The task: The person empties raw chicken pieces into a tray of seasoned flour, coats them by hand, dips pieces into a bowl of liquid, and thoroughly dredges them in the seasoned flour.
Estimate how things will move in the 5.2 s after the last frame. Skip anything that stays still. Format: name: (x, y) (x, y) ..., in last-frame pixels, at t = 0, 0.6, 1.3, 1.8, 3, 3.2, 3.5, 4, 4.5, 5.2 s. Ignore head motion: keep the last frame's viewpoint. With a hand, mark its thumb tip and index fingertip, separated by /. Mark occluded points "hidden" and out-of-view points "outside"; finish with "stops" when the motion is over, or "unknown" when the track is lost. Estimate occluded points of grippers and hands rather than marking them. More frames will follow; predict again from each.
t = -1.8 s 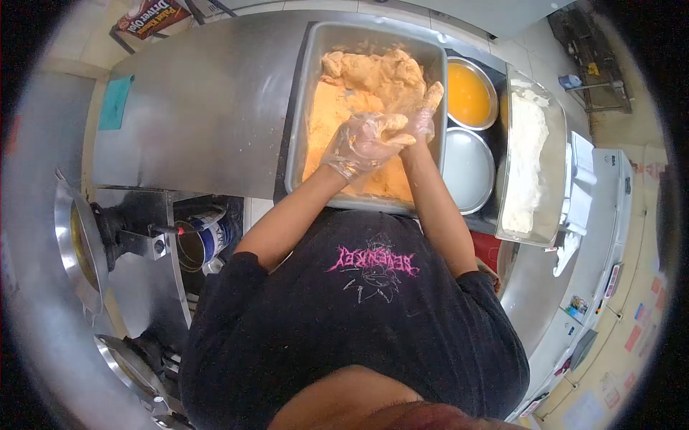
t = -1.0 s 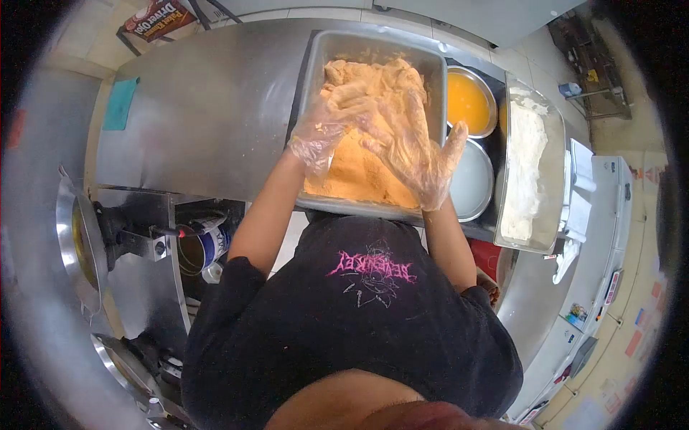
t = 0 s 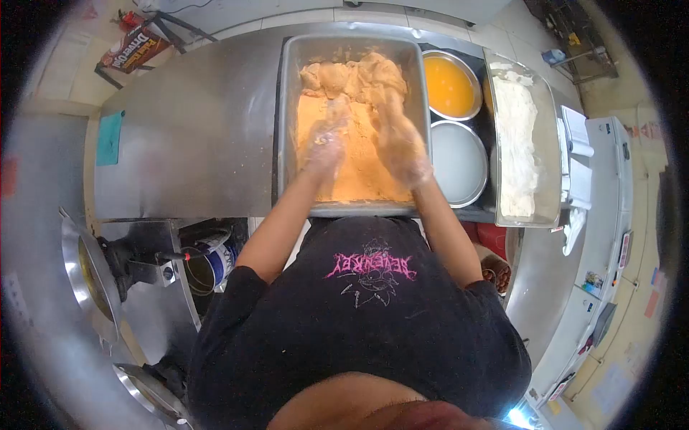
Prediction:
flour-coated chicken pieces: hidden hidden hidden (380, 72) (390, 91) (381, 132) (381, 141) (385, 139) stops
flour-coated chicken piece: (317, 77) (317, 77) (317, 77) (316, 78) (325, 101) (339, 120) (345, 120) (319, 69) (328, 76) (330, 80)
left hand: (344, 127)/(344, 114) (339, 110)/(352, 106) (336, 106)/(347, 99) (323, 83)/(311, 70) (325, 102)/(313, 79) (345, 134)/(335, 104) (351, 134)/(342, 109) (346, 78)/(326, 59) (332, 69)/(337, 66) (357, 131)/(345, 120)
right hand: (395, 129)/(375, 104) (339, 122)/(351, 100) (347, 129)/(354, 132) (381, 72)/(383, 63) (381, 90)/(386, 74) (372, 145)/(368, 133) (381, 144)/(376, 128) (391, 144)/(395, 133) stops

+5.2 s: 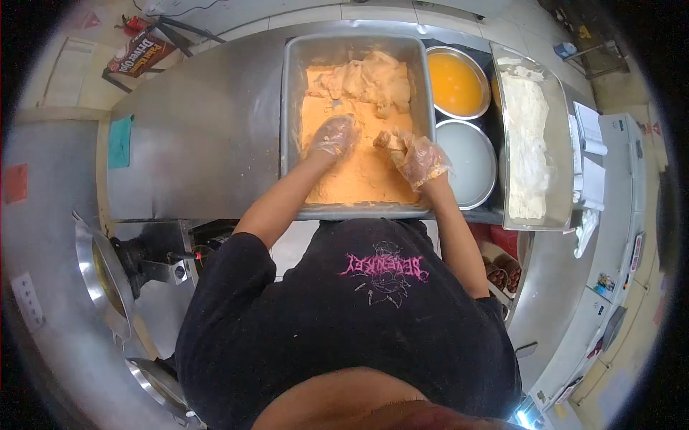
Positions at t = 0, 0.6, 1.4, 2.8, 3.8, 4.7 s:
flour-coated chicken pieces: (392, 143) (396, 155) (378, 130) (457, 85) (463, 86) (483, 59)
flour-coated chicken pieces: hidden (389, 106) (335, 122) (337, 140) (349, 137) (460, 69)
left hand: (360, 133)/(349, 122) (383, 111)/(386, 106) (340, 126)/(337, 106) (329, 139)/(325, 131) (347, 137)/(344, 130) (464, 59)/(458, 51)
right hand: (395, 151)/(400, 139) (398, 161)/(403, 150) (388, 130)/(394, 123) (459, 88)/(459, 83) (462, 80)/(463, 86) (483, 63)/(483, 59)

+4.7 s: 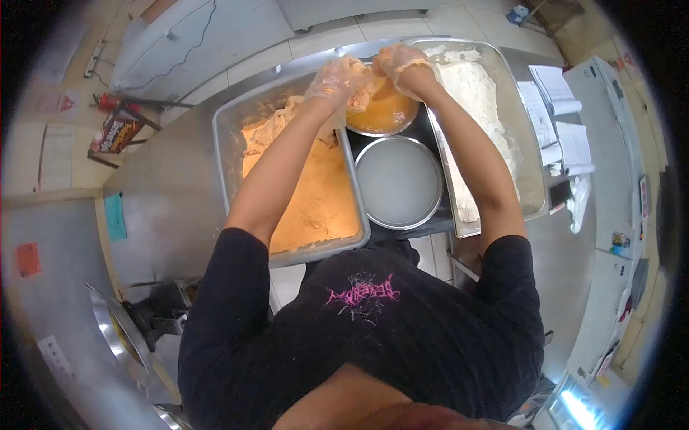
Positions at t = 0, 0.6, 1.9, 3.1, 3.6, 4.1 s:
flour-coated chicken pieces: (360, 88) (366, 95) (369, 88) (359, 84) (359, 74) (358, 72)
left hand: (357, 77)/(354, 70) (378, 89)/(377, 78) (378, 79)/(374, 77) (368, 79)/(363, 67) (371, 69)/(360, 61) (368, 69)/(360, 62)
right hand: (385, 71)/(385, 66) (402, 63)/(397, 60) (400, 63)/(399, 64) (396, 77)/(394, 68) (389, 71)/(387, 63) (384, 68)/(386, 64)

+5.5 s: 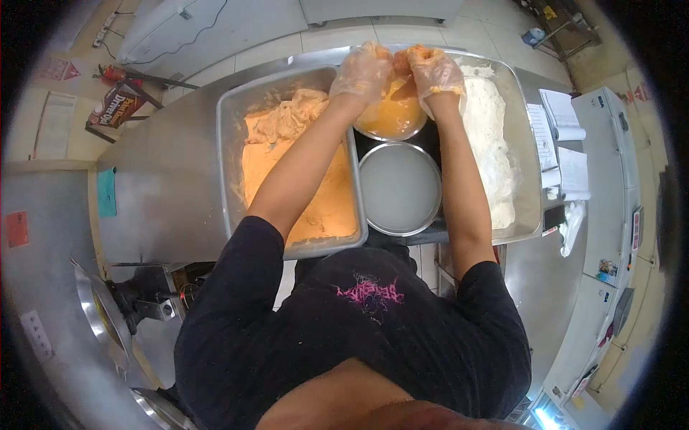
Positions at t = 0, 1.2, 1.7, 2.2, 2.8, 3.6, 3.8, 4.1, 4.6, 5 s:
flour-coated chicken pieces: (407, 71) (318, 197) stops
flour-coated chicken pieces: (376, 71) (277, 203) stops
left hand: (393, 69)/(380, 65) (273, 155)/(270, 145) (290, 115)/(288, 106) (280, 138)/(276, 130) (274, 140)/(271, 131) (235, 130)/(252, 122) (243, 128)/(264, 122) (260, 126)/(264, 125) (311, 109)/(306, 100) (304, 102)/(289, 98)
right hand: (408, 64)/(413, 61) (316, 161)/(315, 155) (314, 132)/(319, 131) (305, 129)/(308, 123) (287, 146)/(289, 138) (285, 141)/(276, 134) (288, 148)/(289, 146) (312, 138)/(310, 136) (326, 154)/(322, 150) (322, 146)/(319, 140)

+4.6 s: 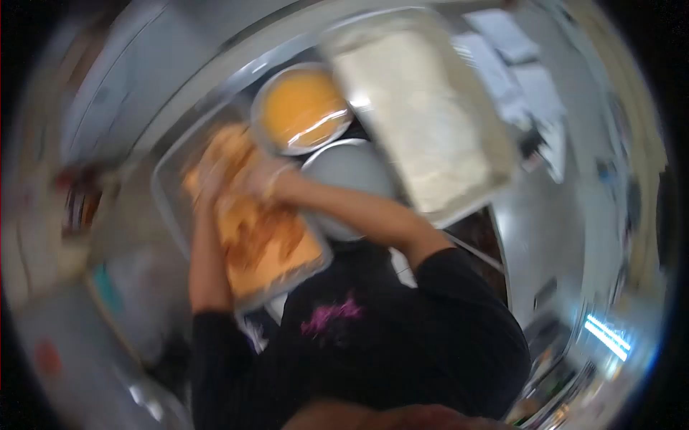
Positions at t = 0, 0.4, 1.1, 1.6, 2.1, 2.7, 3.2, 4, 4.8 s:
flour-coated chicken pieces: (245, 177) (238, 188) (236, 189) (237, 189) (238, 188) (239, 190) (236, 187) (232, 193) (302, 105)
flour-coated chicken pieces: hidden hidden hidden hidden hidden (213, 164) (218, 163) (196, 212) (224, 133)
left hand: (229, 153)/(223, 145) (222, 147)/(209, 148) (233, 167)/(223, 164) (182, 180)/(176, 176) (220, 204)/(212, 205) (215, 163)/(207, 162) (222, 160)/(212, 152) (193, 202)/(185, 197) (211, 106)/(220, 100)
right hand: (257, 196)/(253, 192) (250, 190)/(247, 183) (248, 186)/(246, 178) (247, 184)/(245, 176) (249, 183)/(246, 174) (247, 183)/(247, 175) (246, 184)/(247, 177) (239, 185)/(235, 174) (290, 98)/(300, 87)

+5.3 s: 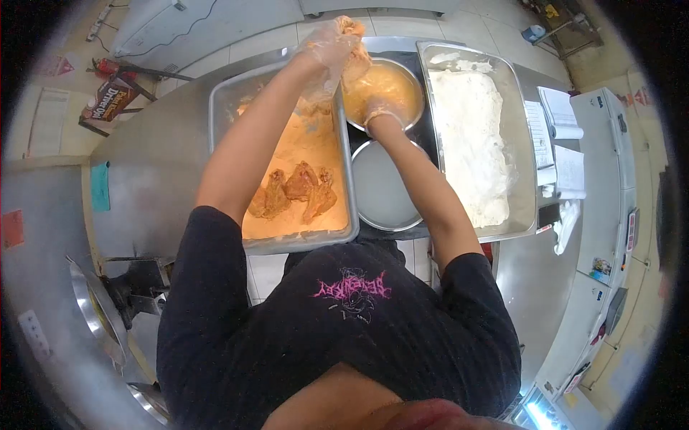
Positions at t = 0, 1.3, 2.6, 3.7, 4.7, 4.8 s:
flour-coated chicken pieces: (379, 99) (408, 84) (393, 80) (396, 86) (292, 183) (292, 191)
flour-coated chicken pieces: (353, 56) (376, 88) (367, 71) (376, 82) (255, 182) (261, 196)
left hand: (356, 39)/(352, 31) (380, 93)/(385, 86) (377, 61)/(370, 57) (386, 70)/(379, 67) (262, 192)/(266, 171) (262, 204)/(264, 184)
right hand: (373, 111)/(374, 105) (408, 79)/(411, 75) (401, 75)/(403, 75) (392, 71)/(401, 78) (304, 173)/(309, 166) (309, 189)/(308, 184)

